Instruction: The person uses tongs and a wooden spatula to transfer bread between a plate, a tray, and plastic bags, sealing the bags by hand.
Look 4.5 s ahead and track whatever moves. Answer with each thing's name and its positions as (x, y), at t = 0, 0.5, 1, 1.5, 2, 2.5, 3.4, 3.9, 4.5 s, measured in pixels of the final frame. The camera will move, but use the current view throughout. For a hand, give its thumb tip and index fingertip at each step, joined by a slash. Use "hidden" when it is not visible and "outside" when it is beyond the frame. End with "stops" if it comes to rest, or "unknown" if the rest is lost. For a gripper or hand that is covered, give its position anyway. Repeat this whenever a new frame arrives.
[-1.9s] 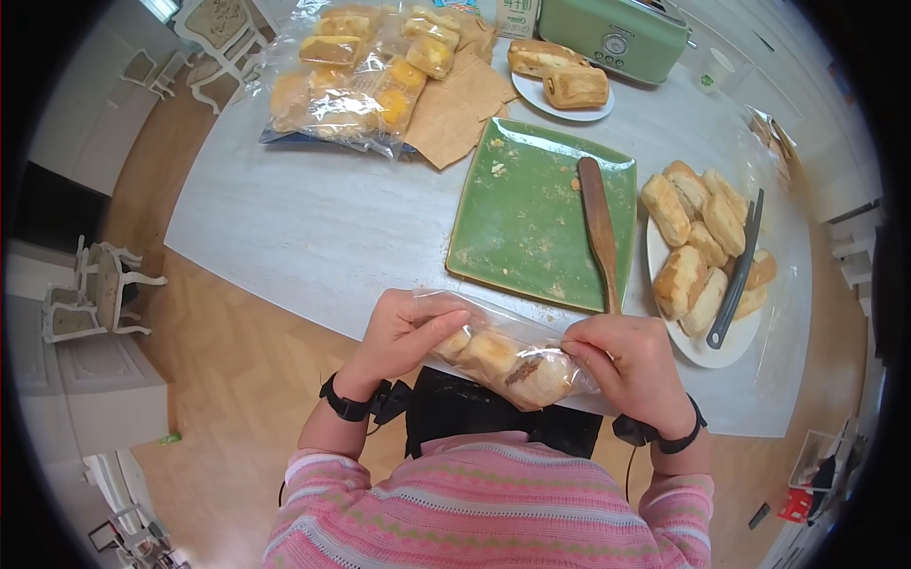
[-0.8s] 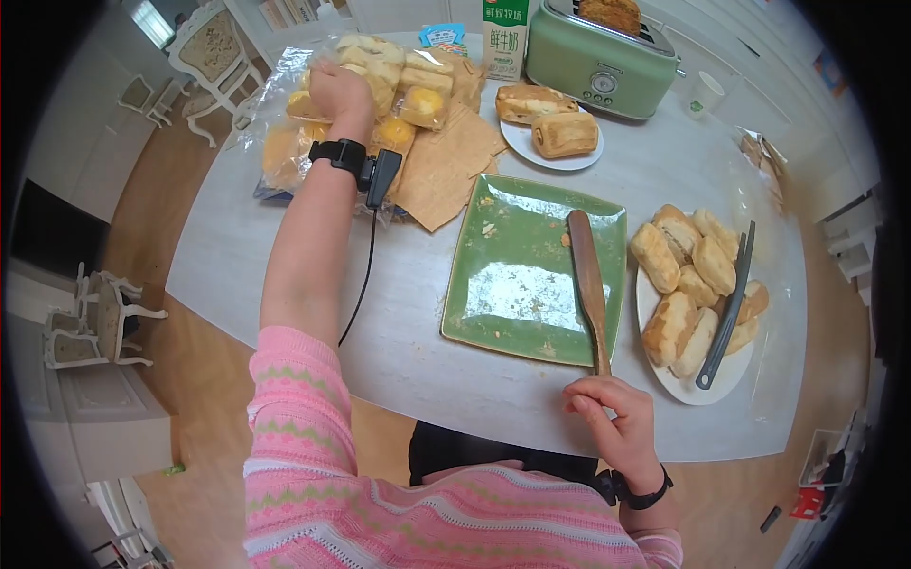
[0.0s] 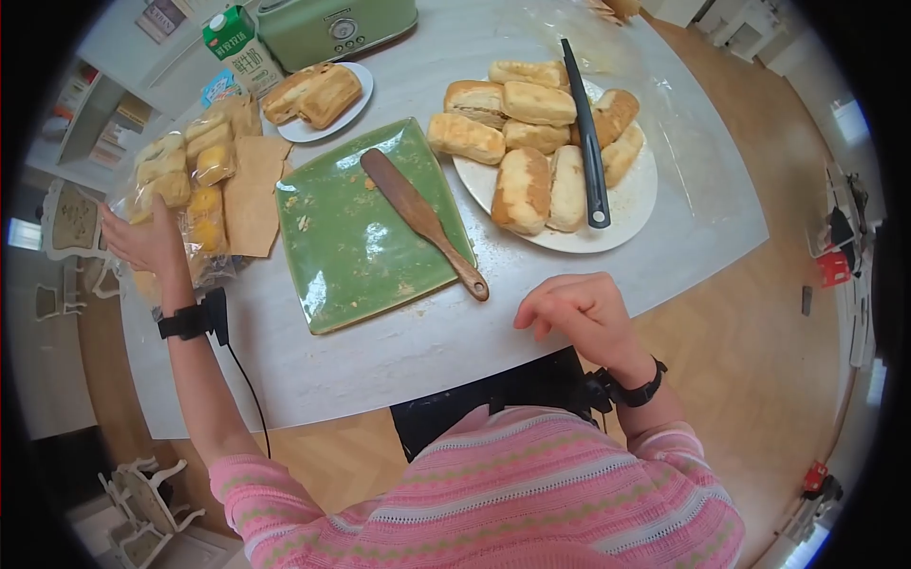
clear plastic bag: (686, 159) (686, 159) (698, 156) (573, 272) (387, 278) (432, 358) (412, 322) (399, 257) (398, 234)
left hand: (156, 189)/(105, 203) (250, 248)/(203, 225) (298, 274)/(269, 241) (506, 345)/(468, 257) (374, 352)/(396, 335) (408, 374)/(409, 364) (457, 361)/(414, 323) (429, 319)/(396, 282) (413, 298)/(389, 263)
right hand: (535, 306)/(529, 320) (692, 207)/(706, 191) (721, 204)/(720, 200) (549, 347)/(545, 332) (535, 330)/(536, 297) (497, 376)/(488, 370) (447, 404)/(433, 393) (424, 353)/(405, 335) (421, 315)/(405, 300)

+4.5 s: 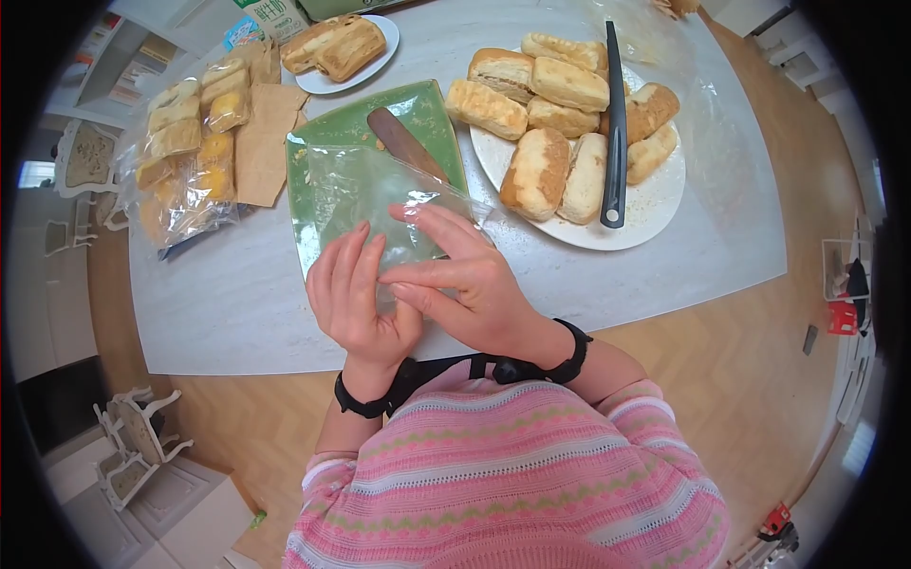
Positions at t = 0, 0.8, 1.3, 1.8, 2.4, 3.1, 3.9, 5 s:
clear plastic bag: (391, 211) (370, 204) (365, 204) (367, 204) (371, 202) (368, 205) (372, 206) (376, 206)
black tongs: (618, 124) (618, 124) (617, 122) (626, 123) (619, 124) (651, 120) (651, 232) (645, 256)
left hand: (402, 275)/(381, 237) (350, 229)/(350, 201) (342, 233)/(348, 206) (341, 230)/(347, 207) (346, 223)/(353, 204) stops
right hand: (405, 295)/(392, 277) (625, 175)/(643, 146) (615, 180)/(617, 165) (641, 193)/(647, 189) (648, 199)/(644, 175) (662, 202)/(653, 199) (672, 294)/(657, 262) (674, 302)/(661, 280)

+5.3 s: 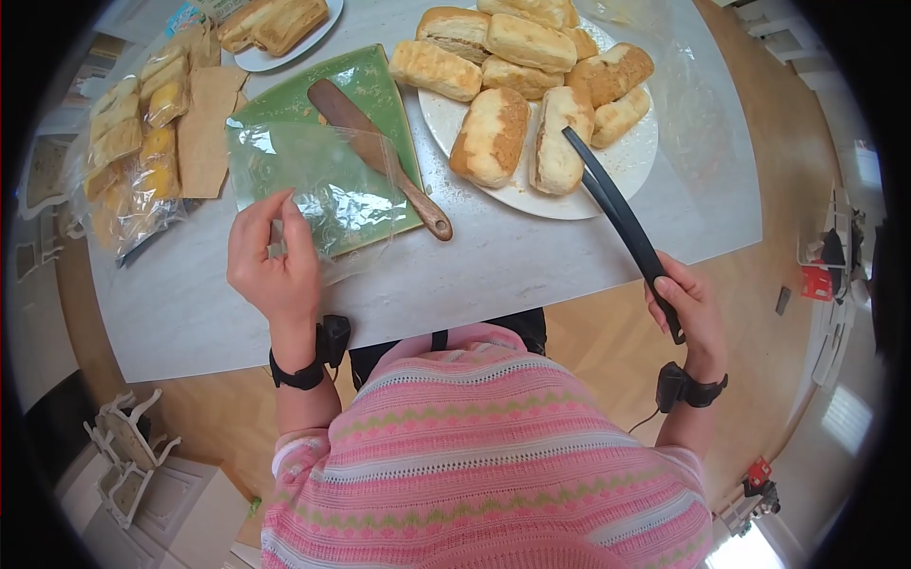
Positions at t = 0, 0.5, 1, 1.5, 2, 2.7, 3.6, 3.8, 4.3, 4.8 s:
clear plastic bag: (316, 188) (311, 193) (281, 206) (271, 218) (267, 212) (300, 202) (307, 197) (306, 198) (280, 212) (272, 218)
black tongs: (626, 228) (584, 233) (466, 232) (442, 181) (421, 223) (618, 226) (580, 196) (592, 197) (505, 208) (437, 237)
pale oblong bread roll: (561, 139) (484, 157) (357, 222) (329, 174) (299, 160) (282, 168) stops
browned oblong bread roll: (490, 137) (490, 137) (490, 137) (490, 137) (490, 137) (490, 137) (491, 136) (500, 136) (395, 159) (345, 188)
left hand: (287, 207)/(288, 193) (285, 195)/(283, 183) (305, 229)/(303, 208) (298, 241)/(288, 224) (302, 245)/(294, 235) (296, 226)/(293, 217) (296, 231)/(294, 221) (295, 230)/(293, 221) (299, 230)/(294, 225) (312, 222)/(306, 217)
right hand: (657, 278)/(643, 251) (641, 290)/(611, 262) (541, 251)/(511, 234) (524, 241)/(509, 199) (503, 263)/(489, 225) (657, 280)/(641, 252) (622, 240)/(602, 221) (632, 245)/(612, 222) (563, 271)/(541, 236) (494, 288)/(482, 253)

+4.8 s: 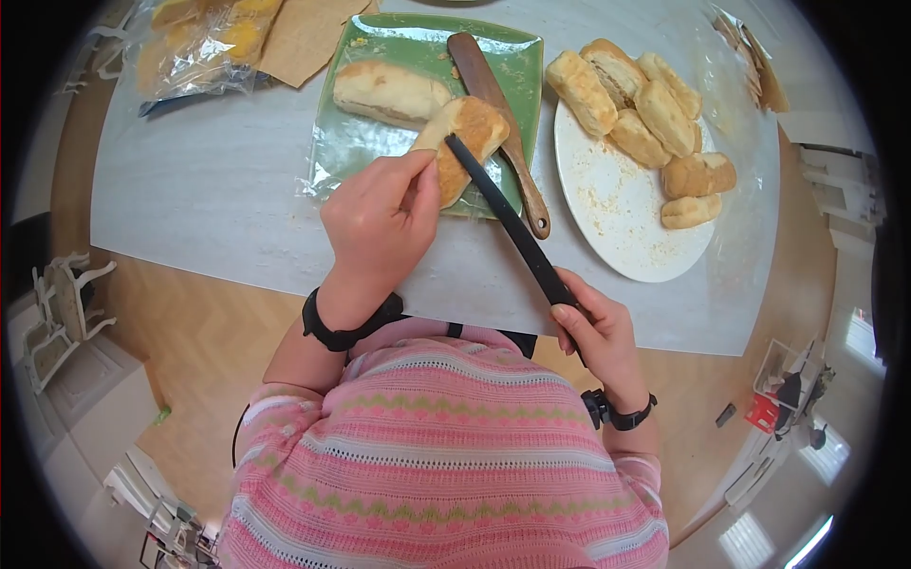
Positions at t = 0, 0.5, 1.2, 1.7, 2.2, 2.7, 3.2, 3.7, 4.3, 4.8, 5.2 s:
clear plastic bag: (387, 139) (383, 143) (371, 138) (374, 136) (371, 130) (364, 129) (363, 129) (375, 133) (368, 128) (359, 68) (348, 121)
black tongs: (520, 239) (517, 260) (537, 254) (501, 250) (500, 238) (491, 223) (572, 192) (543, 107) (523, 85) (459, 34) (459, 34)
pale oblong bread roll: (391, 94) (387, 97) (381, 95) (375, 94) (375, 86) (380, 86) (376, 87) (388, 88) (388, 90) (381, 50) (374, 85)
browned oblong bread roll: (455, 149) (439, 154) (413, 159) (384, 146) (384, 141) (358, 132) (354, 134) (360, 138) (357, 138) (356, 85) (372, 124)
left hand: (428, 167)/(429, 160) (429, 176)/(428, 167) (404, 181)/(403, 170) (406, 185)/(405, 173) (389, 181)/(388, 169) (400, 185)/(400, 172) (386, 221)/(374, 168) (370, 217)/(388, 187) (342, 191)/(351, 172) (276, 136)/(275, 107) (359, 181)/(370, 141)
right hand: (555, 309)/(552, 272) (558, 317)/(545, 284) (612, 320)/(601, 283) (584, 310)/(575, 270) (590, 303)/(583, 259) (564, 279)/(561, 237) (629, 275)/(627, 233) (588, 188)/(602, 142) (568, 167)/(589, 121) (420, 250)/(422, 173) (339, 252)/(349, 171)

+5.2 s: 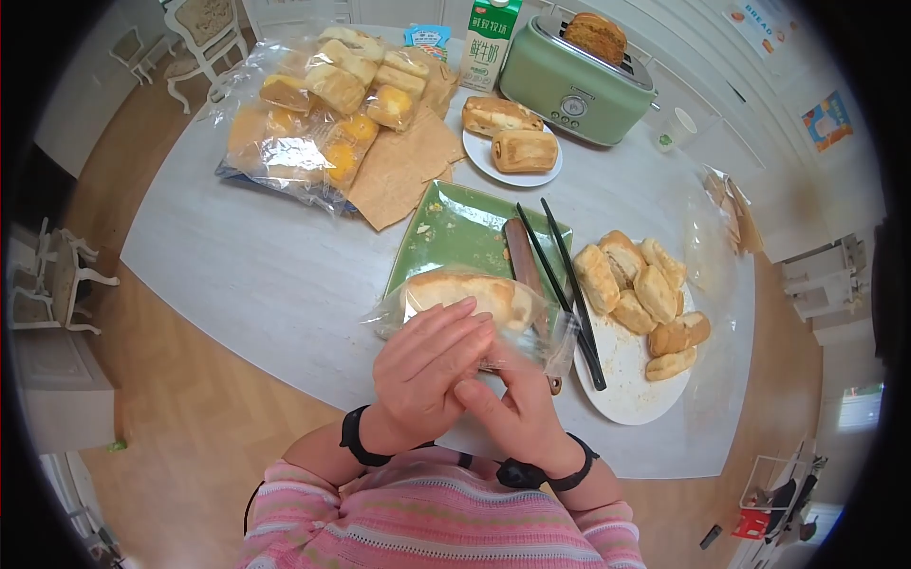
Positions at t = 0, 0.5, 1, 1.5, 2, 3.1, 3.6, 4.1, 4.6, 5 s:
clear plastic bag: (470, 306) (494, 297) (536, 289) (511, 312) (477, 300) (463, 336) (459, 338) (448, 336) (417, 363) (411, 365)
pale oblong bread roll: (491, 286) (511, 264) (487, 249) (448, 290) (421, 309) (423, 348) (417, 344) (403, 339) (390, 354) (372, 347)
browned oblong bread roll: (463, 299) (475, 286) (522, 317) (510, 336) (492, 335) (479, 353) (473, 352) (460, 351) (430, 378) (425, 384)
left hand: (474, 350)/(486, 326) (491, 353)/(500, 333) (453, 271)/(440, 208) (467, 296)/(480, 228) (435, 309)/(433, 237) (399, 279)/(423, 256) (407, 291)/(421, 281) (373, 296)/(383, 305) (374, 325)/(379, 338) (357, 324)/(363, 336)
right hand: (449, 392)/(456, 336) (508, 325)/(494, 325) (622, 327)/(579, 358) (605, 312)/(576, 333) (558, 299)/(554, 295) (528, 302)/(523, 292) (533, 302)/(527, 293) (558, 312)/(549, 308) (446, 351)/(454, 331) (431, 347)/(445, 340)

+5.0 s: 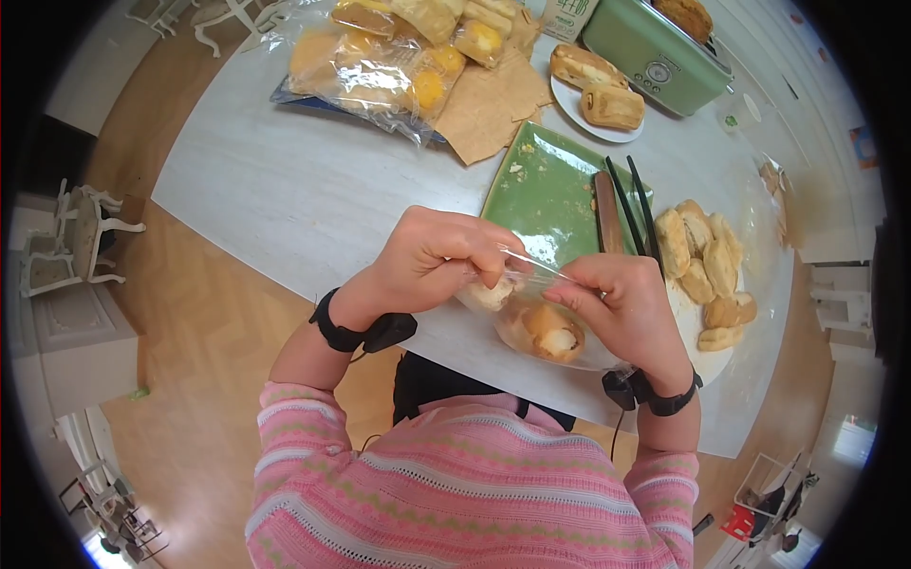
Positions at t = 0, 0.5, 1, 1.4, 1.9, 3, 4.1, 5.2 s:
clear plastic bag: (534, 310) (505, 267) (523, 275) (534, 283) (537, 287) (526, 293) (509, 303) (329, 107)
pale oblong bread roll: (491, 289) (457, 252) (478, 279) (495, 294) (496, 300) (487, 297) (485, 295) (311, 95)
browned oblong bread roll: (548, 331) (516, 289) (540, 299) (549, 306) (548, 311) (540, 311) (536, 316) (344, 117)
left hand: (476, 262)/(488, 276) (463, 190)/(482, 191) (456, 188)/(474, 165) (485, 239)/(492, 209) (487, 236)/(491, 229) (462, 228)/(468, 232) (475, 271)/(460, 278) (283, 72)/(277, 80)
right hand: (554, 293)/(566, 286) (598, 261)/(595, 225) (603, 258)/(603, 245) (614, 254)/(611, 240) (611, 262)/(608, 247) (624, 283)/(608, 276) (573, 298)/(577, 291) (560, 297)/(555, 286)

